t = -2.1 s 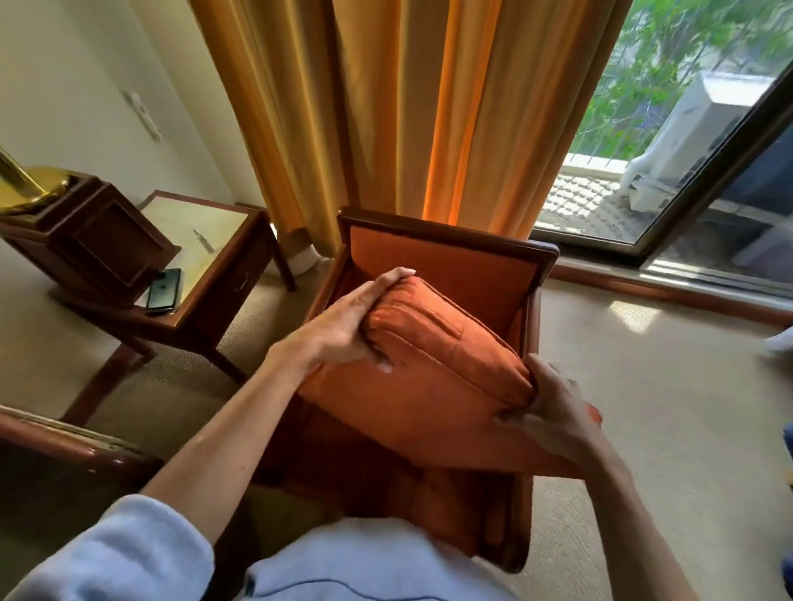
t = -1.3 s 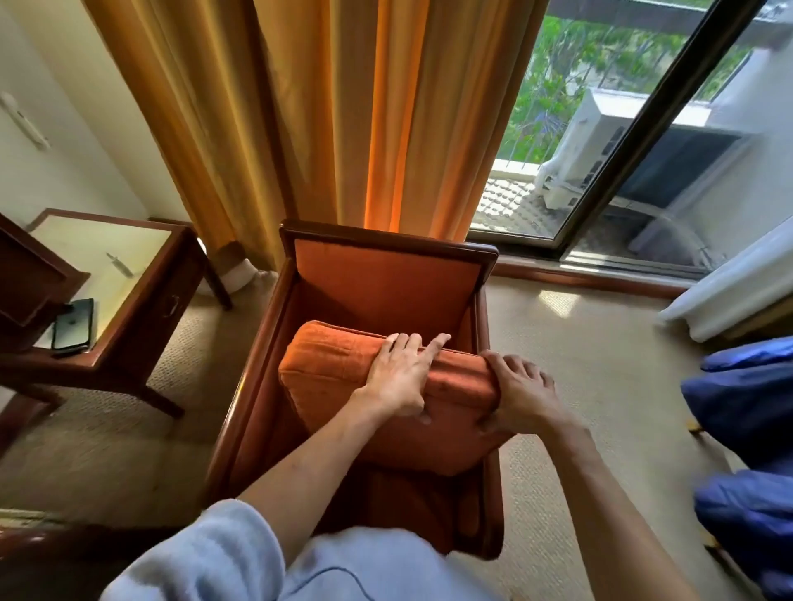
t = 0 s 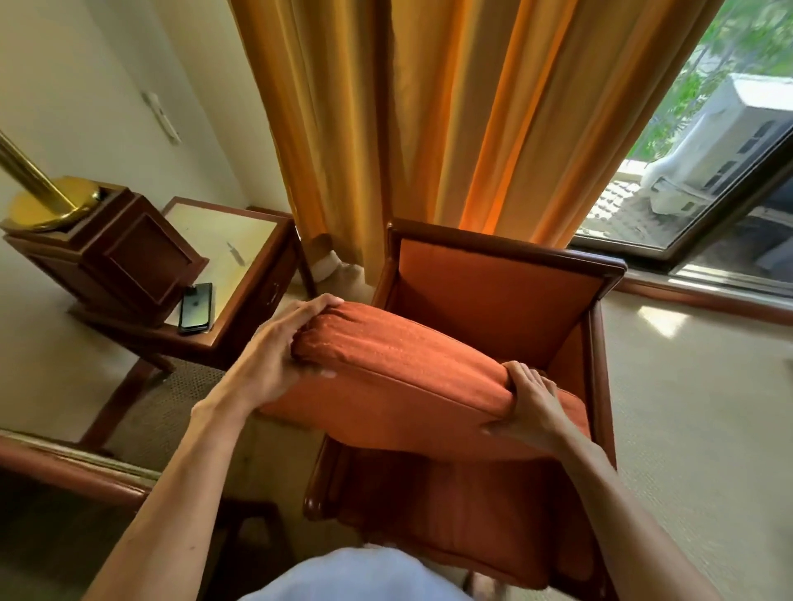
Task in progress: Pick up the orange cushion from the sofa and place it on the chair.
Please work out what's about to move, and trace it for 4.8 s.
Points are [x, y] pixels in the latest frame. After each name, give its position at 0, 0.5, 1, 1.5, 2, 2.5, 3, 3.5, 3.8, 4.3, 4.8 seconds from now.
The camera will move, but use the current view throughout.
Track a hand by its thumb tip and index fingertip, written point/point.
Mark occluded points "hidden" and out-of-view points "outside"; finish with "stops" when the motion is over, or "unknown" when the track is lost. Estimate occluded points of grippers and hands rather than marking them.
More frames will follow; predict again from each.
orange cushion: [415, 384] [401, 387] [479, 366] [535, 356] [494, 364] [518, 287] [503, 287] [502, 285] [504, 282] [509, 302] [509, 302]
left hand: [341, 376]/[337, 295] [401, 401]/[419, 315] [464, 375]/[474, 298] [520, 369]/[529, 310] [455, 377]/[453, 324] [475, 288]/[466, 253] [474, 286]/[469, 251] [471, 288]/[466, 246] [455, 286]/[478, 244] [486, 256]/[451, 227] [347, 312]/[233, 273]
right hand: [480, 437]/[494, 375] [452, 409]/[464, 366] [518, 380]/[528, 329] [572, 377]/[579, 337] [554, 390]/[536, 351] [574, 299]/[561, 265] [545, 303]/[539, 265] [541, 297]/[540, 261] [528, 302]/[533, 258] [527, 257]/[550, 241] [332, 315]/[358, 258]

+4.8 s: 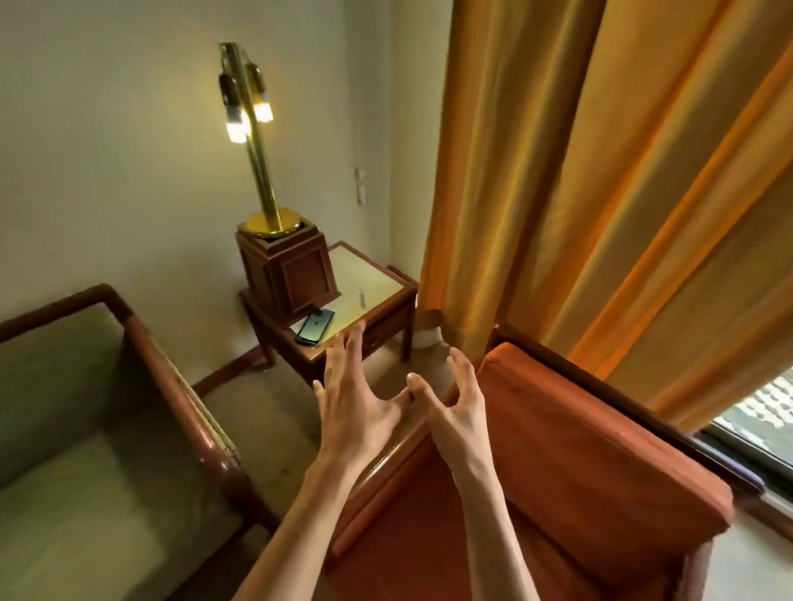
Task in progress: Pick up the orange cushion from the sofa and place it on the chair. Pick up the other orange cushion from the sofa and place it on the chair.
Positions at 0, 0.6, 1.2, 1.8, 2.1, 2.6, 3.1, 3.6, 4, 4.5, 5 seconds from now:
left hand: [421, 380]/[358, 315] outside unknown
right hand: [409, 376]/[449, 343] outside unknown

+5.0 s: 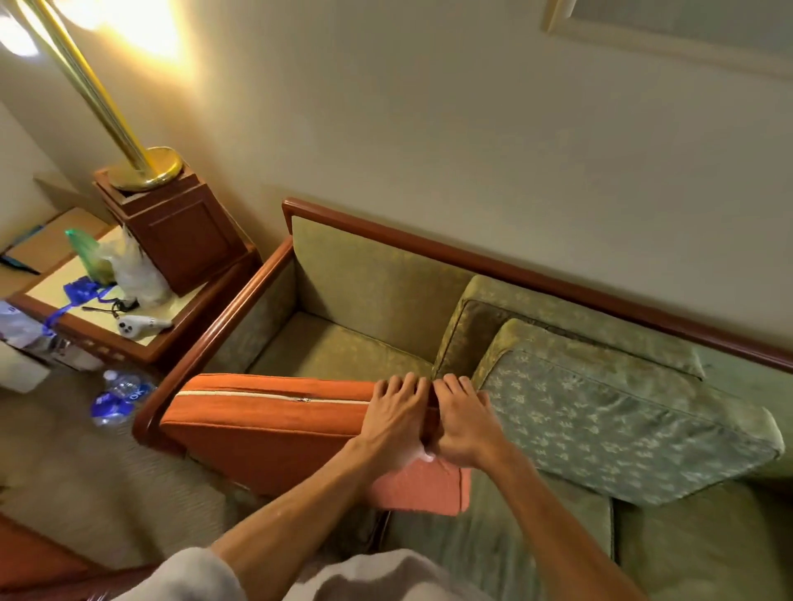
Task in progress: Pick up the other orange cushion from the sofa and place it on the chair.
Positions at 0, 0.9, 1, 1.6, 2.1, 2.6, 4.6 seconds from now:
orange cushion with zipper: [320, 440] [371, 410] [365, 411] [373, 429] [405, 426] [347, 421] hidden
left hand: [432, 461]/[427, 390] [300, 407]/[292, 297] [334, 413]/[346, 314] [419, 436]/[426, 332] [336, 409]/[348, 321] [307, 423]/[313, 366] unknown
right hand: [420, 450]/[428, 393] [457, 445]/[463, 362] [450, 448]/[455, 365] [411, 433]/[430, 337] [391, 433]/[415, 352] [348, 446]/[353, 380] unknown

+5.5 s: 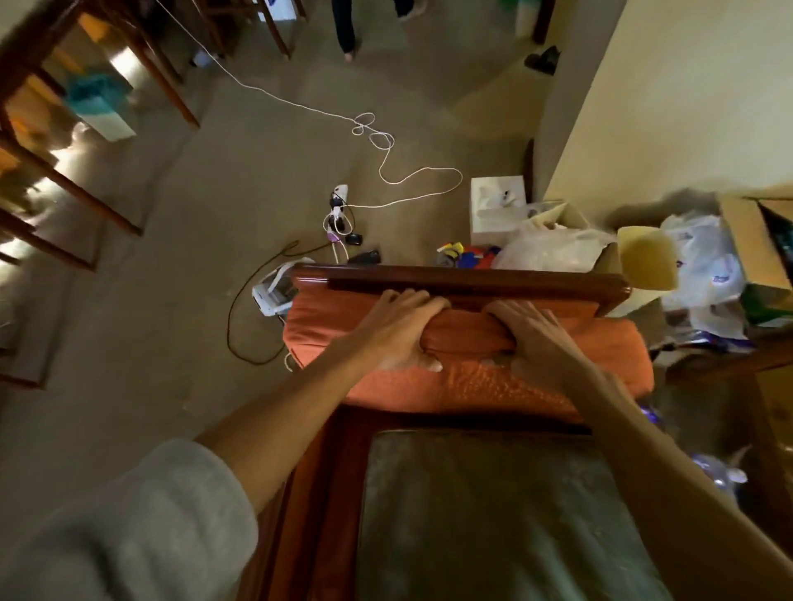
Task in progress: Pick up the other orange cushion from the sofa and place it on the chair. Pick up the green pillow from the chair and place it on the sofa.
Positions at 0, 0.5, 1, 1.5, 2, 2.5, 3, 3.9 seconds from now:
orange cushion with zipper: [465, 356] [458, 356] [452, 357] [441, 349] [441, 349] [441, 349] [441, 349] hidden
green patterned pillow: [502, 518] [502, 518] [502, 518] [507, 553] outside outside hidden hidden
left hand: [443, 372]/[445, 303] [440, 364]/[435, 294] [404, 367]/[380, 286] [390, 400]/[380, 338] outside/[408, 494] outside unknown
right hand: [485, 362]/[480, 307] [463, 348]/[473, 293] [505, 362]/[535, 298] [467, 474]/[502, 435] outside/[446, 555] outside unknown

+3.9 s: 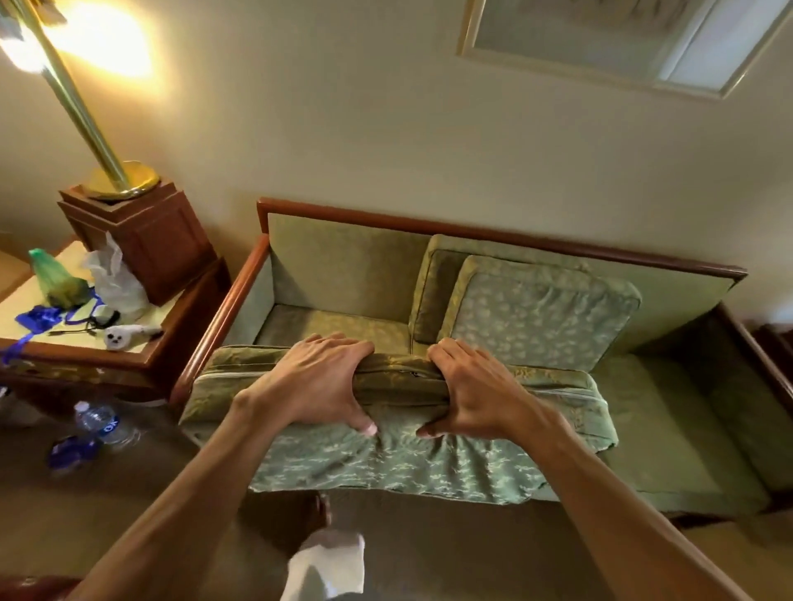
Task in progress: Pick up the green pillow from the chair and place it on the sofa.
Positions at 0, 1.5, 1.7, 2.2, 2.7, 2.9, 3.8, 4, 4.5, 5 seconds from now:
green patterned pillow: [399, 427] [412, 326] [446, 305] [377, 315] [382, 321] [387, 326] [389, 337] [386, 346] [355, 351] [345, 319]
left hand: [381, 434]/[371, 374] [489, 329]/[487, 247] [436, 289]/[435, 212] [320, 300]/[314, 249] [427, 339]/[442, 274] [459, 336]/[467, 290] [336, 301]/[341, 246] [331, 310]/[340, 250] [346, 335]/[347, 293] [332, 273]/[331, 259]
right hand: [416, 439]/[423, 358] [471, 312]/[474, 279] [423, 280]/[429, 229] [446, 324]/[446, 273] [448, 339]/[460, 296] [453, 335]/[466, 303] [417, 341]/[419, 292] [447, 355]/[440, 313] [396, 347]/[396, 306] [377, 288]/[377, 268]

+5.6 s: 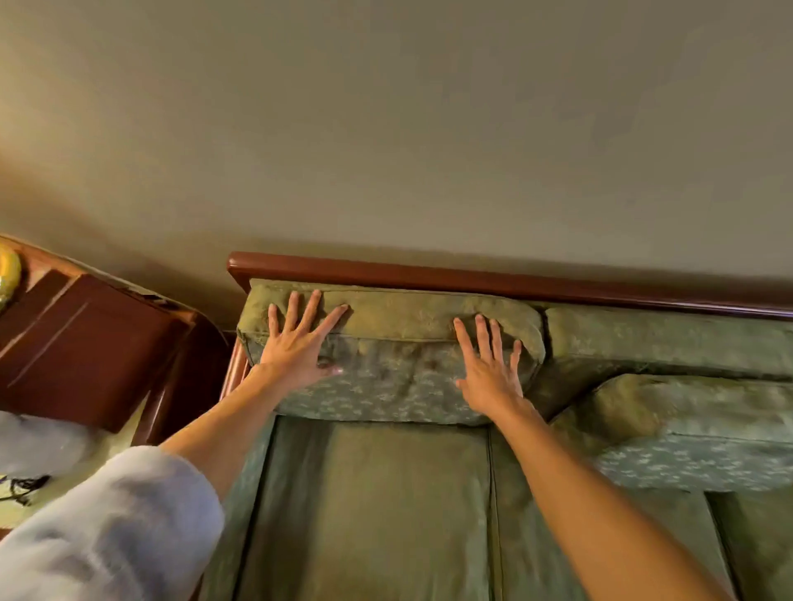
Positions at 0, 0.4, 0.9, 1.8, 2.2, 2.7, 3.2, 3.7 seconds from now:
green patterned pillow: [390, 353] [391, 351] [370, 355] stops
green patterned pillow: [688, 434] [688, 434] [688, 434] [702, 463] [760, 494] outside outside outside
left hand: [342, 371]/[340, 300] [339, 345]/[347, 291] [487, 382]/[461, 321] [742, 518]/[738, 439] outside outside outside outside
right hand: [459, 381]/[465, 319] [465, 365]/[460, 314] [649, 434]/[669, 363] outside outside outside outside outside

